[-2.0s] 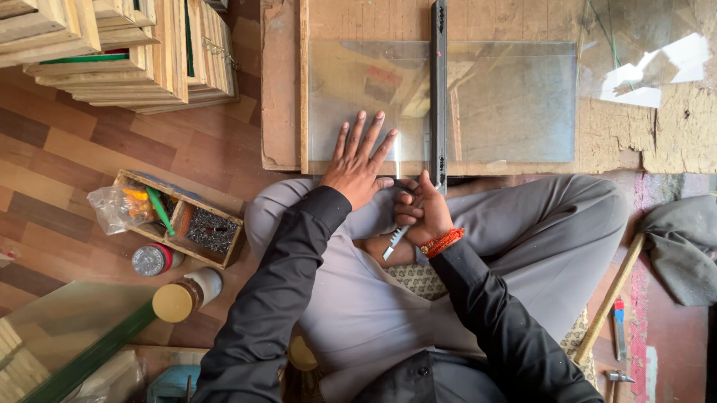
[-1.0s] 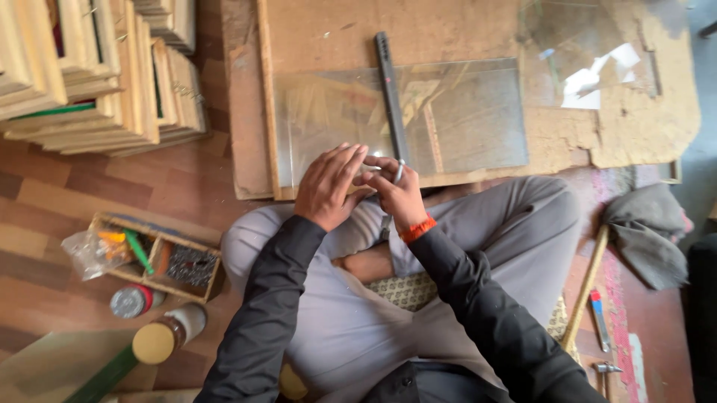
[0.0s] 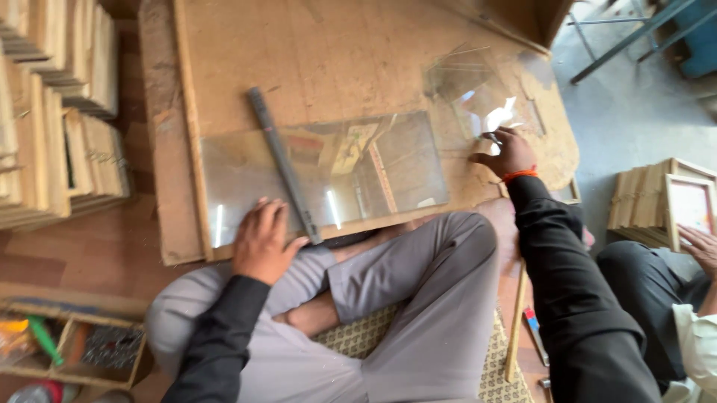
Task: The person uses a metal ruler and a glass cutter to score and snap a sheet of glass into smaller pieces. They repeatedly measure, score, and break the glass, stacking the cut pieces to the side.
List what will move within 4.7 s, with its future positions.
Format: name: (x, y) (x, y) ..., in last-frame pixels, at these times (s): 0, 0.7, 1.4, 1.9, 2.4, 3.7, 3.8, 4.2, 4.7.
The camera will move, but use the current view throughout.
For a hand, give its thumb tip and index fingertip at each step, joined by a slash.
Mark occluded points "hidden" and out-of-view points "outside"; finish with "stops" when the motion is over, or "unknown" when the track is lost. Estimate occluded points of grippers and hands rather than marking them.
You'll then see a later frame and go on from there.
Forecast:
dark metal ruler: (285, 166) (245, 169) (246, 171) (266, 178) (267, 180) (259, 178) (257, 177) (251, 176) (249, 174)
glass cutter: (495, 146) hidden hidden hidden hidden (302, 236) (299, 212) (289, 146) (283, 119)
long glass sheet: (364, 170) (364, 170) (325, 175) stops
left hand: (303, 241)/(283, 206) (262, 238)/(243, 211) (264, 223)/(239, 175) (291, 231)/(276, 172) (296, 240)/(282, 176) stops
right hand: (468, 155)/(482, 131) (424, 169)/(423, 150) (363, 218)/(362, 201) (365, 217)/(361, 203) (401, 200)/(403, 194) (293, 234)/(294, 226) (289, 213)/(291, 205) (279, 145)/(283, 138) (275, 124)/(282, 120)

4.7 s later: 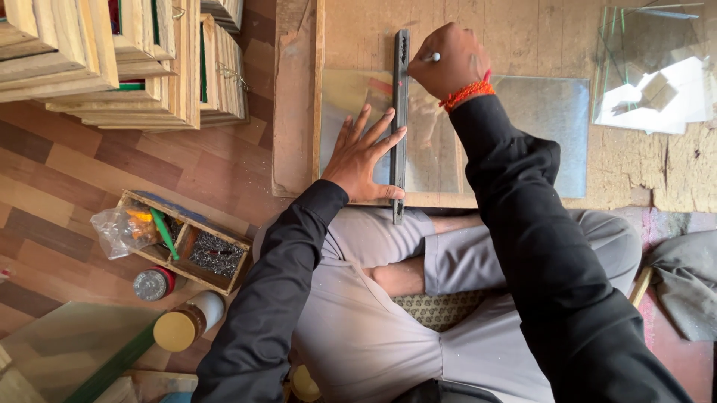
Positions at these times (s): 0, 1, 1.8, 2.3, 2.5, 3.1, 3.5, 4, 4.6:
dark metal ruler: (400, 125) (421, 144) (469, 170) (469, 170) (469, 170) (469, 170) (477, 147) (363, 122) (363, 116)
glass cutter: (423, 62) (450, 265) (431, 253) (446, 256) (465, 229) (486, 176) (666, 165) (715, 163) (474, 192)
small cut glass piece: hidden hidden hidden (384, 152) (390, 151) (502, 131) (693, 76) (664, 88) (679, 84)
left hand: (402, 203)/(404, 129) (416, 178)/(410, 127) unknown
right hand: (413, 67)/(421, 64) (436, 248)/(424, 242) (441, 213)/(422, 223) (436, 227)/(419, 230) (442, 216)/(434, 208) (466, 162)/(459, 141) (649, 145)/(643, 120) (676, 144)/(685, 129) (461, 198)/(457, 178)

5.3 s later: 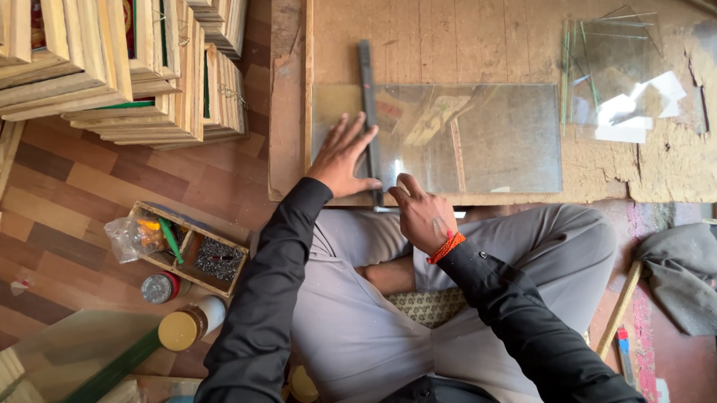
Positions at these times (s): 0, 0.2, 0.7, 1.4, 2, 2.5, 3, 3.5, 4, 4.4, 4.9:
dark metal ruler: (371, 123) (380, 127) (383, 131) (381, 128) (377, 127) (378, 126) (379, 131) (432, 153) (521, 203) stops
glass cutter: (417, 212) (419, 214) (455, 212) (407, 206) (403, 99) (399, 78) (403, 202) (456, 221) (420, 252) (418, 240) (452, 211)
left hand: (379, 186)/(372, 124) (388, 195)/(384, 130) (388, 199)/(386, 135) (390, 199)/(387, 134) (388, 198)/(387, 131) (389, 198)/(387, 133) (390, 196)/(388, 134) (407, 195)/(403, 135) (385, 213)/(403, 176) stops
right hand: (407, 207)/(394, 189) (404, 211)/(398, 198) (461, 194)/(440, 200) (398, 204)/(401, 194) (398, 98)/(400, 91) (387, 82)/(397, 79) (394, 201)/(399, 198) (447, 204)/(437, 206) (414, 219)/(403, 223) (406, 214)/(404, 225) (433, 197)/(426, 207)

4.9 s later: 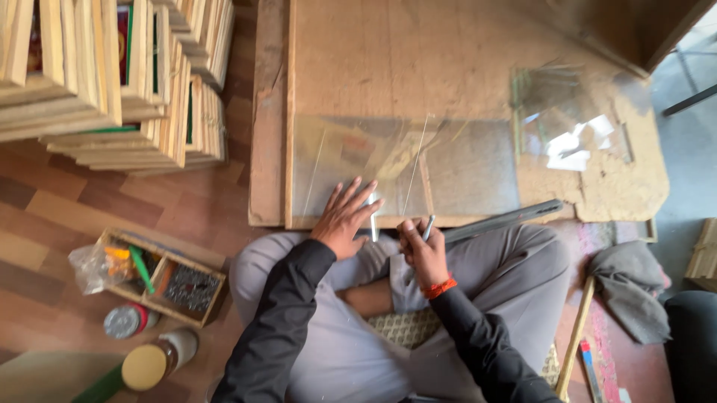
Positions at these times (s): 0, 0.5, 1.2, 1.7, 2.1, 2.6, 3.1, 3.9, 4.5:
dark metal ruler: (493, 223) (493, 223) (493, 223) (497, 223) (496, 224) (433, 184) (381, 198) (357, 170) (360, 170)
glass cutter: (426, 233) outside (513, 212) (594, 183) (618, 177) (462, 235) (409, 253) (525, 167) (509, 179)
small cut glass piece: (459, 170) (469, 178) (483, 190) (569, 110) (558, 113) hidden hidden hidden hidden
left hand: (365, 237)/(381, 201) (363, 232)/(378, 198) (370, 160)/(363, 140) (442, 252)/(439, 241) (441, 244)/(441, 231) (415, 222)/(409, 212) (364, 170)/(356, 146) (367, 219)/(360, 154) (365, 227)/(362, 155)
right hand: (408, 220)/(402, 229) outside (482, 200)/(481, 194) (594, 143)/(588, 148) (588, 168)/(586, 168) (434, 229)/(435, 209) (385, 264)/(391, 229) (501, 180)/(518, 162) (524, 157)/(493, 160)

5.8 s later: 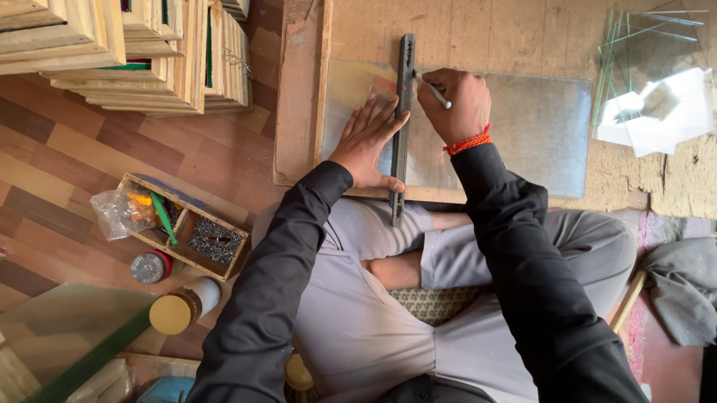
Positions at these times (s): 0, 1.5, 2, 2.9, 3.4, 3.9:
dark metal ruler: (401, 129) (423, 130) (539, 64) stops
glass cutter: (432, 91) (463, 220) (441, 258) (426, 245) (454, 196) (675, 167)
long glass sheet: (457, 131) (457, 131) (457, 131) (464, 140) (486, 144) (486, 144)
small cut glass piece: hidden hidden hidden (370, 130) (379, 128) (661, 74)
left hand: (401, 195)/(407, 111) (416, 179)/(413, 116) (402, 198)/(410, 149) (397, 200)/(415, 167) (408, 190)/(427, 161) (426, 202)/(438, 170)
right hand: (422, 86)/(426, 78) (459, 202)/(448, 197) (432, 236)/(446, 212) (440, 196)/(414, 204) (425, 190)/(426, 175) (660, 129)/(663, 107)

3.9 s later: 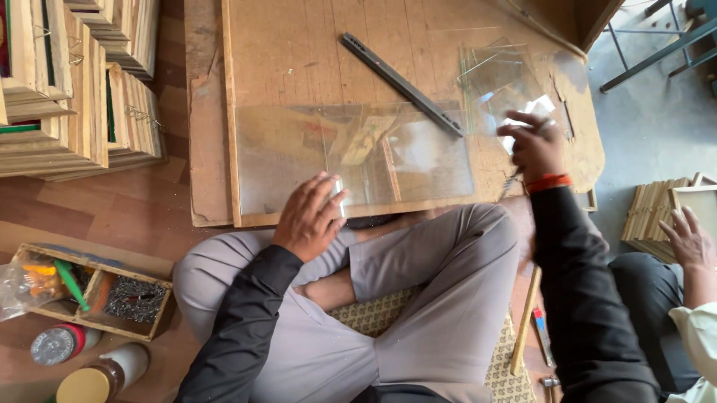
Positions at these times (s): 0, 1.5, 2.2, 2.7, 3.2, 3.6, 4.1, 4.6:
dark metal ruler: (401, 85) (355, 68) (349, 67) (308, 142) (305, 140) (304, 143) (307, 144) (303, 139)
glass cutter: (527, 157) (429, 132) (405, 124) (367, 172) (324, 226) (365, 214) (339, 227) (328, 123)
left hand: (342, 218)/(344, 187) (310, 210)/(285, 180) (308, 209)/(281, 178) (308, 168)/(297, 132) (321, 208)/(317, 149) (325, 213)/(314, 147) stops
right hand: (508, 130)/(507, 114) (414, 140)/(419, 123) (394, 131)/(397, 121) (314, 225)/(317, 205) (318, 225)/(315, 218) (389, 194)/(360, 202) (334, 229)/(335, 217) (324, 124)/(325, 114)

